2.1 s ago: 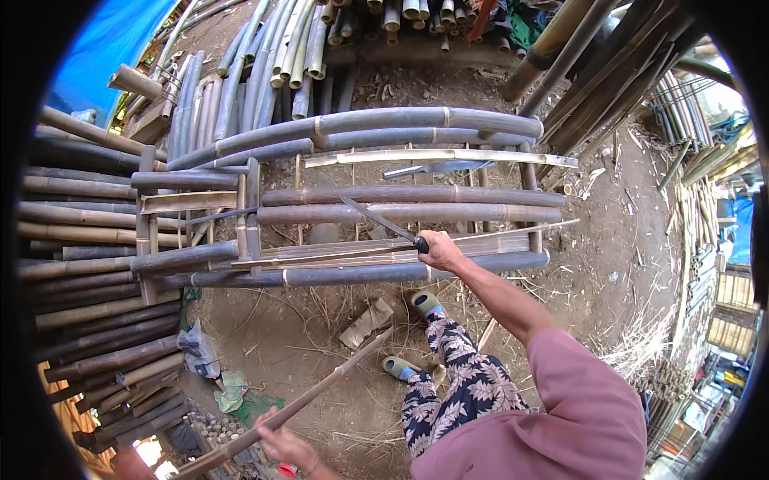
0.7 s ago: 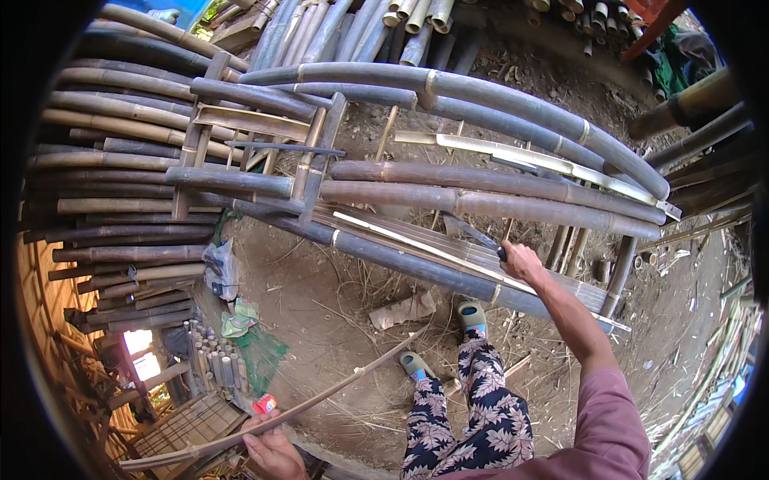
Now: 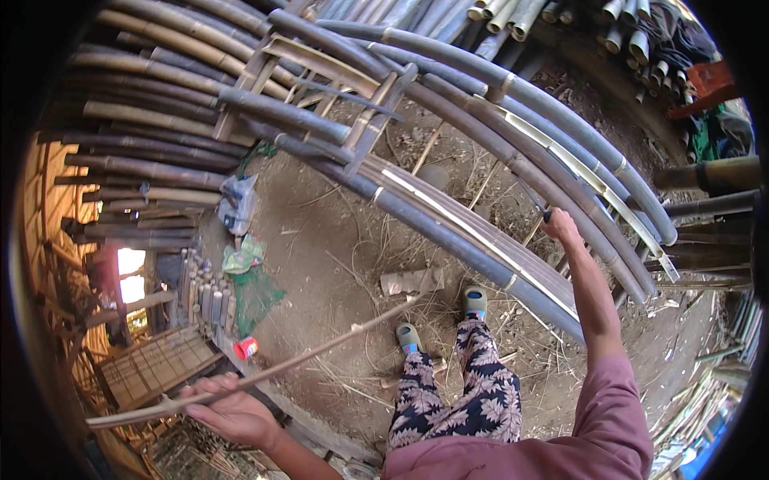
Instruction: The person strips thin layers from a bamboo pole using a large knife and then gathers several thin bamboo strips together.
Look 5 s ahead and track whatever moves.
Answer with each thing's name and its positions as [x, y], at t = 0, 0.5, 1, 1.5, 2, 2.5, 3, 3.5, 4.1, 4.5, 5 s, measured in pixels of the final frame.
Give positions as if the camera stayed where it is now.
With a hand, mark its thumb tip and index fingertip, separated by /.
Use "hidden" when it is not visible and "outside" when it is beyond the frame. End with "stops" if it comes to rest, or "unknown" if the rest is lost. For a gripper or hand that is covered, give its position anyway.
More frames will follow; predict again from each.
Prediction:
large knife with wooden handle: [536, 203] [485, 332] [243, 470] outside outside outside [268, 437] [249, 387] [247, 394] [272, 351] [321, 409]
long brown bamboo strip: [282, 367] [207, 349] [196, 442] [241, 472] outside outside [254, 465] [240, 426] [236, 425] [210, 429] [205, 469]
left hand: [190, 412]/[193, 385] [180, 347]/[162, 320] [177, 430]/[158, 416] [244, 469]/[223, 466] outside unknown
right hand: [543, 226]/[551, 223] [481, 383]/[494, 372] outside outside outside outside [285, 461]/[315, 448] [250, 406]/[281, 396] [262, 417]/[290, 410] [275, 375]/[297, 370] [320, 436]/[351, 424]

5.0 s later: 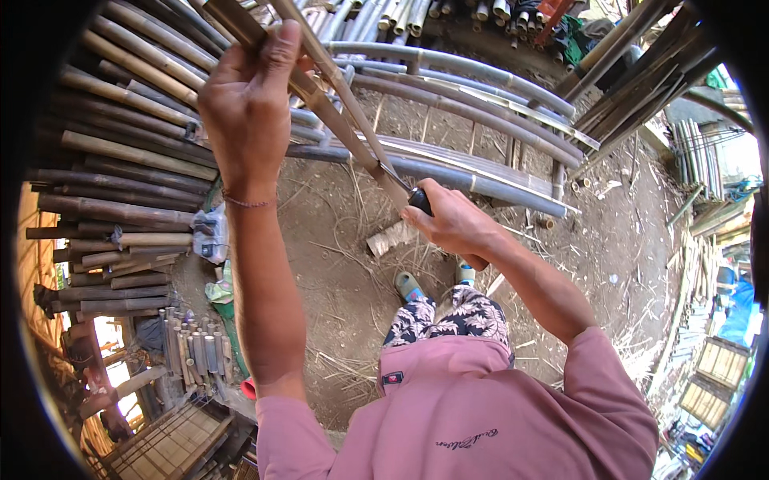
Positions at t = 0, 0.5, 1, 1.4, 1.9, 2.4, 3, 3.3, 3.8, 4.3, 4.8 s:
large knife with wooden handle: [400, 182] [415, 205] [433, 228] [499, 268] [569, 216] [416, 165] [444, 185] [368, 197] [330, 219] [332, 222] [355, 230]
long brown bamboo strip: [348, 138] [380, 177] [373, 175] [340, 221] [423, 237] [328, 146] [292, 209] [324, 219] [335, 204] [336, 208] [339, 248]
left hand: [298, 35]/[295, 34] [360, 120]/[362, 123] [349, 116]/[348, 121] [233, 198]/[235, 213] [228, 276]/[243, 286] unknown
right hand: [408, 213]/[425, 204] [424, 221]/[434, 214] [443, 237]/[451, 234] [493, 308]/[490, 305] [559, 209]/[550, 204] [394, 239]/[392, 226] [450, 246]/[452, 203] [419, 282]/[412, 238] [385, 291]/[380, 244] [384, 293]/[384, 252] [375, 279]/[394, 259]

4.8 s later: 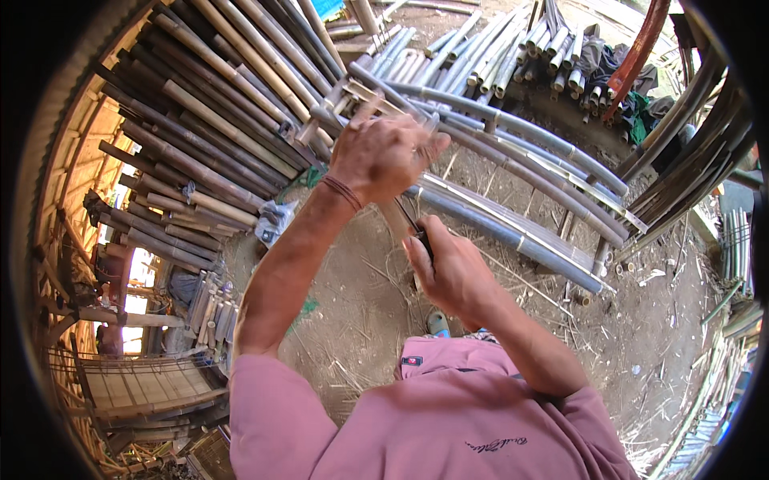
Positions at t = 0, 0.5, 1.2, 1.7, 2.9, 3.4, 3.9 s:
large knife with wooden handle: [406, 214] [411, 200] [383, 163] [388, 156] [453, 239] [454, 256] [450, 251]
long brown bamboo strip: [393, 218] [393, 193] [376, 188] [381, 192] [429, 199] [421, 192] [406, 190]
left hand: [440, 139]/[422, 131] [386, 89]/[382, 84] [370, 109]/[358, 118] [373, 99]/[367, 107] [432, 155]/[432, 157] [418, 146]/[418, 149] [406, 151]/[402, 153]
right hand: [409, 247]/[426, 243] [417, 238]/[432, 234] [387, 186]/[403, 182] [407, 177]/[415, 175] [462, 255]/[468, 254] [457, 268]/[464, 267] [465, 260]/[468, 259]

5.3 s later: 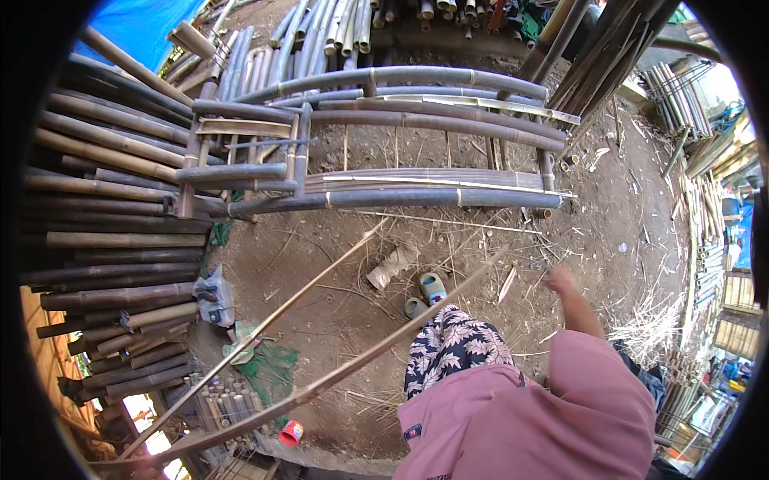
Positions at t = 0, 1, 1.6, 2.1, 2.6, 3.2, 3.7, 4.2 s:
large knife with wooden handle: [533, 270] [565, 135] [570, 234] [560, 249] [539, 210] [533, 200] [549, 224] [554, 203]
long brown bamboo strip: [324, 384] [569, 111] [492, 257] [519, 263] [509, 221] [430, 220] [450, 267] [447, 248]
thin split bamboo strip: [282, 310] [583, 121] [493, 247] [519, 248] [507, 206] [471, 172] [444, 160] [426, 147]
thin pale bamboo strip: [433, 184] [433, 184] [433, 184] [475, 184] [447, 152] [424, 149] stops
left hand: [112, 428]/[110, 416] [591, 130]/[562, 90] [483, 225]/[481, 225] [442, 183]/[444, 179] [422, 145]/[418, 142] [476, 176]/[474, 173] [467, 164]/[470, 158] [521, 172]/[508, 183]
right hand: [546, 278]/[552, 279] [499, 183]/[494, 179] [556, 227]/[551, 231] [548, 248]/[543, 252] [527, 208]/[523, 214] [522, 193]/[515, 201] [538, 222]/[534, 228] [543, 198]/[537, 205]

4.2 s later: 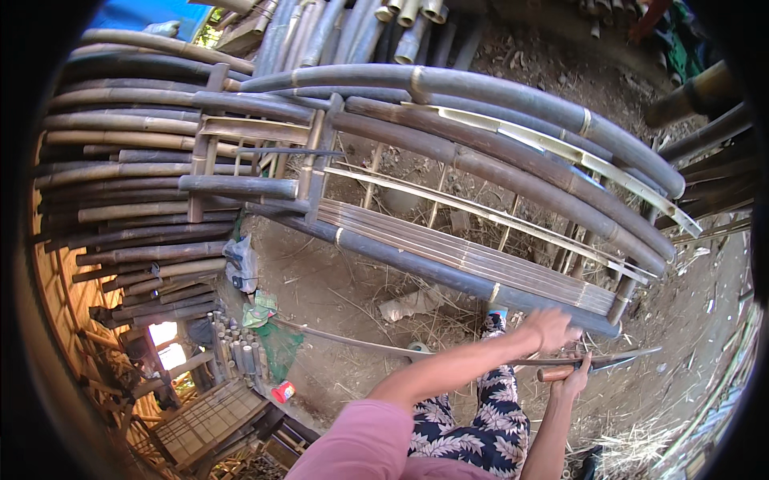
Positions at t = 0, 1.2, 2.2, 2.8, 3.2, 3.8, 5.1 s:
large knife with wooden handle: [598, 366] [299, 453] [261, 463] [335, 419] [417, 411] [320, 419] [419, 334]
long brown bamboo strip: [451, 356] outside outside outside outside [288, 454] hidden
left hand: [579, 332]/[561, 324] outside outside outside unknown
right hand: [591, 353]/[580, 353] outside/[324, 461] outside/[290, 479] [353, 445]/[365, 442] [425, 438]/[438, 434] [356, 438]/[357, 427] [434, 349]/[440, 343]

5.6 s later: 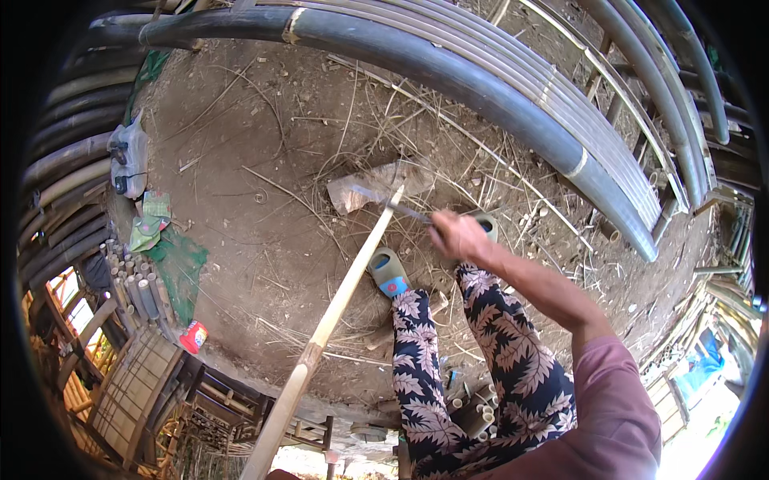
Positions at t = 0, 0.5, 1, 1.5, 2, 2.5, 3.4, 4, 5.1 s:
large knife with wooden handle: [402, 210] [402, 213] outside hidden hidden hidden hidden hidden hidden
long brown bamboo strip: hidden [281, 388] outside hidden hidden hidden hidden hidden hidden
right hand: [430, 233]/[436, 226] [413, 252]/[412, 244] outside unknown

